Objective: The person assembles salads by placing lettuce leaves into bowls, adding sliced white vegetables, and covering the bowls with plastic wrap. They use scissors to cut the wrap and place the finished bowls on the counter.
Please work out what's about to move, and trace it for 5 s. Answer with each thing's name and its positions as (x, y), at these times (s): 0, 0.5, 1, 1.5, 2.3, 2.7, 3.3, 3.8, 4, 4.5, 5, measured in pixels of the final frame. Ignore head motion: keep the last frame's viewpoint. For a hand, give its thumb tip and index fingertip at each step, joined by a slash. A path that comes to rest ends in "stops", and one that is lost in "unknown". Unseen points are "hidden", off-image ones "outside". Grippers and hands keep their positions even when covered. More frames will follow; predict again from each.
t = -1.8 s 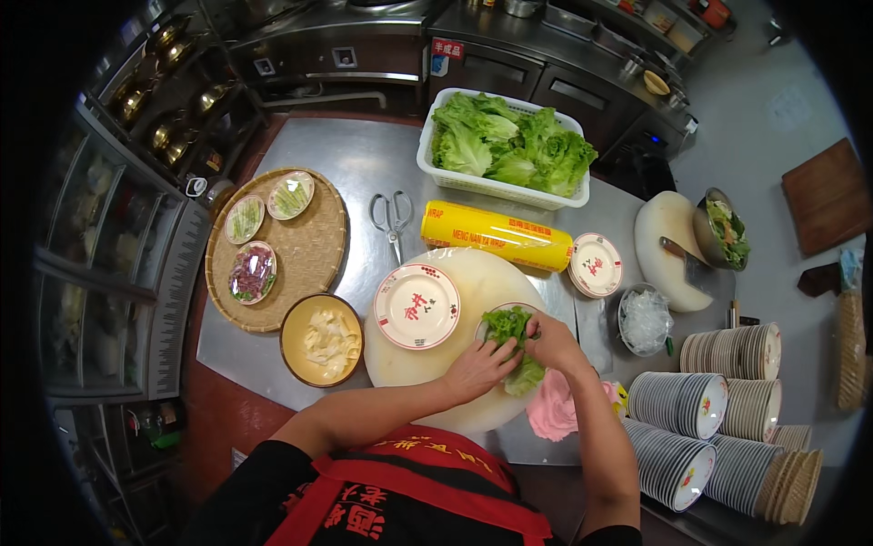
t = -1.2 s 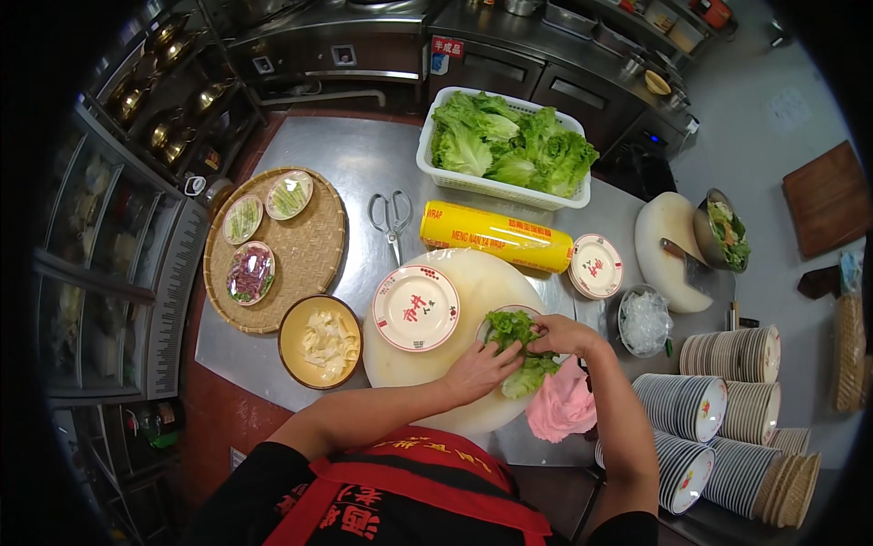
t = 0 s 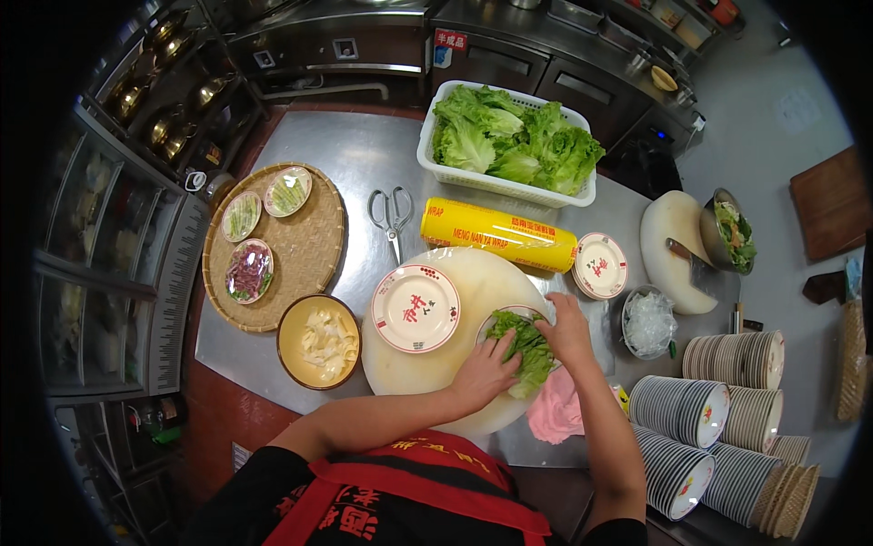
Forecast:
left hand: (513, 381)/(518, 355) (511, 382)/(517, 334) (507, 378)/(510, 327) (500, 350)/(508, 323) (497, 362)/(510, 326) (501, 368)/(510, 328) (502, 364)/(514, 327) (444, 356)/(460, 348) (469, 337)/(485, 326) (499, 368)/(516, 344) (505, 382)/(519, 352)
right hand: (537, 323)/(542, 303) (520, 324)/(515, 310) (530, 397)/(525, 383) (515, 376)/(520, 375) (532, 361)/(543, 337) (520, 362)/(535, 338) (531, 349)/(532, 324) (477, 350)/(487, 317) (479, 351)/(489, 318) (547, 348)/(543, 335) (547, 324)/(550, 309)

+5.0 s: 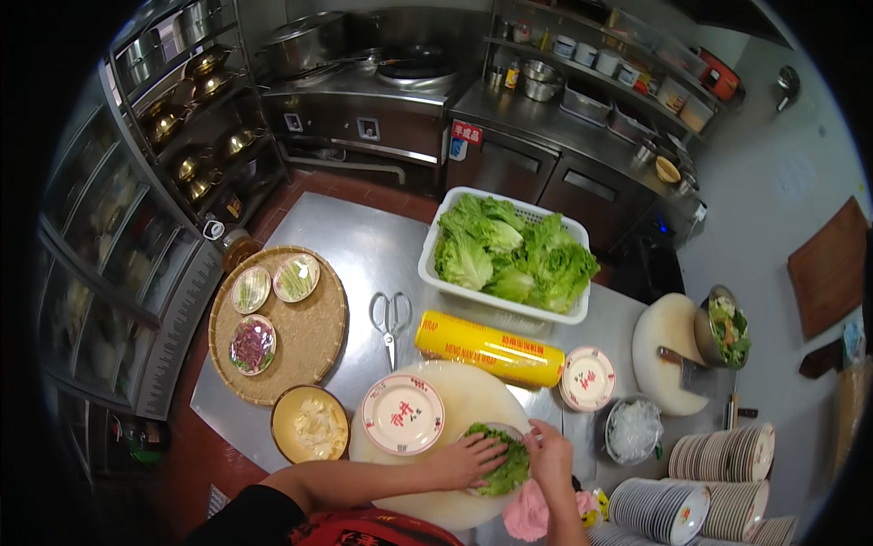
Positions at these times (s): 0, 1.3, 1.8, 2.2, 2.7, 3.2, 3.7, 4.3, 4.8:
green lettuce leaf: hidden (526, 258) (449, 375) (412, 407) (407, 410) (408, 410) (410, 401) (406, 401) (405, 412)
left hand: (485, 484)/(502, 458) (444, 386)/(449, 377) (435, 389)/(429, 365) (394, 414)/(383, 391) (390, 414)/(386, 385) (389, 419)/(390, 401) (413, 435)/(423, 421) (389, 432)/(391, 421) (391, 437)/(390, 425)
right hand: (529, 436)/(534, 423) (538, 266)/(528, 271) (451, 389)/(468, 376) (432, 420)/(448, 407) (433, 422)/(447, 394) (432, 425)/(448, 399) (439, 418)/(434, 412) (395, 419)/(390, 410) (409, 430)/(417, 417)

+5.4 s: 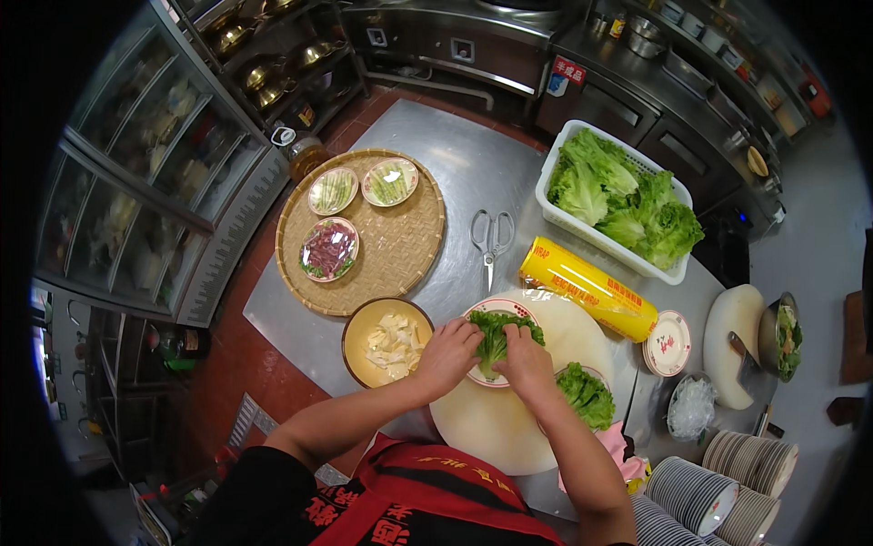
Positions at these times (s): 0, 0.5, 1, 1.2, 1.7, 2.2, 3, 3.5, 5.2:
small lettuce scrap: hidden hidden hidden hidden hidden hidden (661, 234) (701, 270) hidden
left hand: (477, 361)/(481, 338) (484, 362)/(479, 358) (477, 357)/(478, 354) (477, 354)/(478, 349) (482, 368)/(484, 359) (477, 359)/(480, 353) unknown
right hand: (498, 367)/(509, 334) (499, 360)/(511, 336) (502, 348)/(506, 336) (501, 347)/(505, 333) (600, 292)/(600, 287) (659, 235)/(665, 233) (669, 231)/(669, 234) (724, 273)/(719, 275) (682, 223)/(684, 227)

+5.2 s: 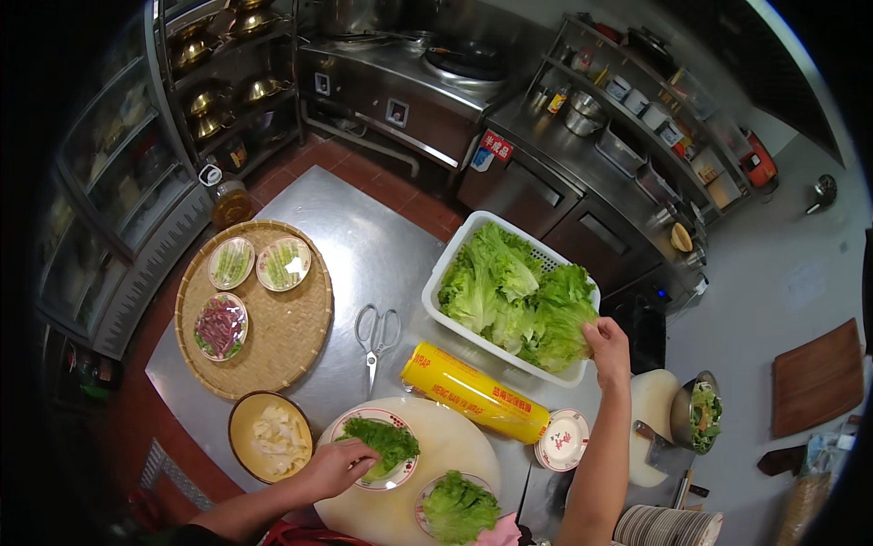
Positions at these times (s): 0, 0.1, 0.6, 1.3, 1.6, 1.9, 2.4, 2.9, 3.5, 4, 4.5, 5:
large green lettuce leaf: (562, 322) (570, 319) (449, 400) (373, 431) (380, 386) (453, 347) (508, 299) stops
small lettuce piece: hidden hidden hidden (420, 465) (458, 468) (505, 459) (492, 453) (387, 460) (387, 450) (383, 454) (472, 463) hidden
left hand: (371, 464)/(374, 459) (393, 457)/(396, 446) (441, 408)/(451, 388) (358, 424)/(373, 413) (376, 382)/(392, 372) (457, 341)/(469, 333) (461, 443)/(474, 416) (355, 447)/(352, 438) (358, 448)/(360, 439) (351, 443)/(354, 437) (341, 449)/(346, 433) (321, 511)/(330, 508)
right hand: (584, 325)/(586, 330) (591, 338)/(592, 339) (477, 430)/(471, 425) (422, 465)/(418, 443) (468, 466)/(467, 445) (521, 464)/(524, 441) (505, 461)/(514, 440) (397, 472)/(412, 459) (403, 466)/(416, 446) (403, 471)/(413, 453) (475, 473)/(481, 461) (669, 398)/(682, 388)

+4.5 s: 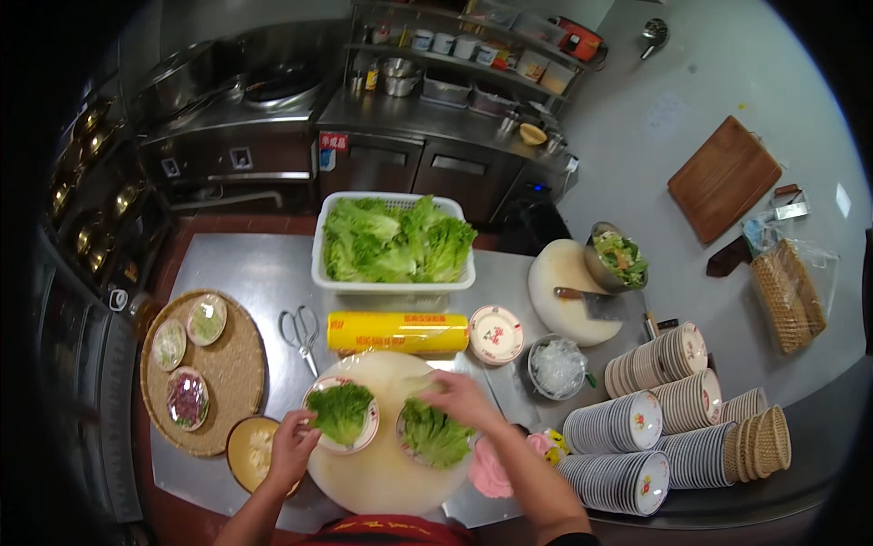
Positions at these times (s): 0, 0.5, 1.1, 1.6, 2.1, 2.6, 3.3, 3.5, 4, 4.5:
green lettuce leaf: hidden (426, 255) (420, 248) (348, 371) (349, 409) (356, 419) (356, 416) (357, 417) (353, 416) (350, 418)
left hand: (318, 436)/(314, 420) (336, 502)/(343, 497) (300, 501)/(305, 499) (330, 372)/(347, 357) (319, 416)/(324, 400) (331, 433)/(314, 419) (352, 439)/(349, 411) (354, 439)/(349, 410) (354, 439)/(350, 411) (359, 442)/(355, 414)
right hand: (426, 393)/(428, 383) (572, 259)/(579, 247) (408, 270)/(408, 263) (398, 402)/(388, 391) (381, 402)/(377, 397) (375, 406)/(378, 398) (372, 406)/(369, 393) (371, 419)/(366, 401) (366, 423)/(355, 401) (358, 402)/(352, 395)

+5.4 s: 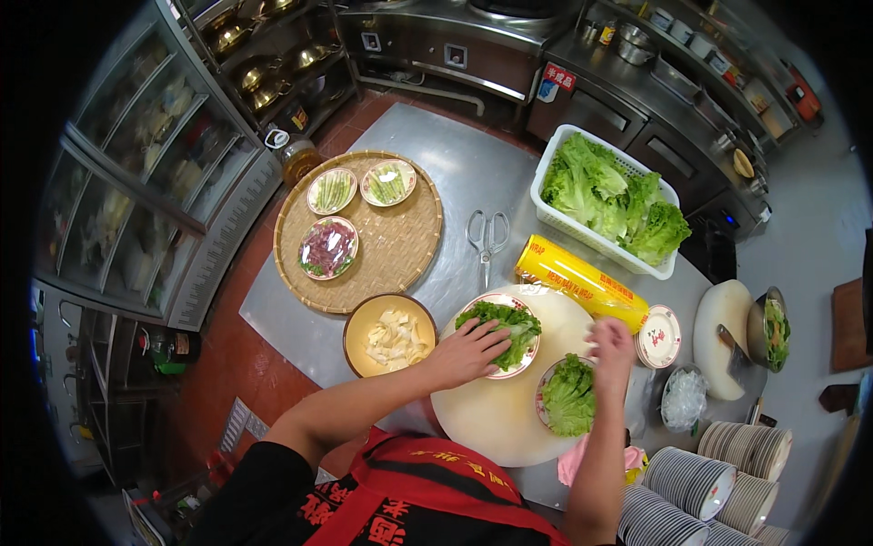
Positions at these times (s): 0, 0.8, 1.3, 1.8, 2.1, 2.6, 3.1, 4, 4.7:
pale vegetable slice: hidden hidden hidden (432, 336) (481, 360) (502, 358) (502, 335) (492, 345) (507, 322)
left hand: (495, 369)/(507, 342) (387, 450)/(395, 440) (359, 416)/(355, 420) (371, 355)/(370, 354) (441, 335)/(445, 329) (497, 365)/(507, 348) (492, 332)/(493, 318) (492, 343)/(495, 342) (493, 323)/(485, 321)
right hand: (602, 325)/(600, 321) (720, 389)/(728, 388) (476, 356)/(476, 345) (451, 338)/(454, 337) (489, 352)/(487, 353) (519, 354)/(517, 344) (513, 334)/(510, 337) (516, 339)/(516, 325) (517, 325)/(525, 325)

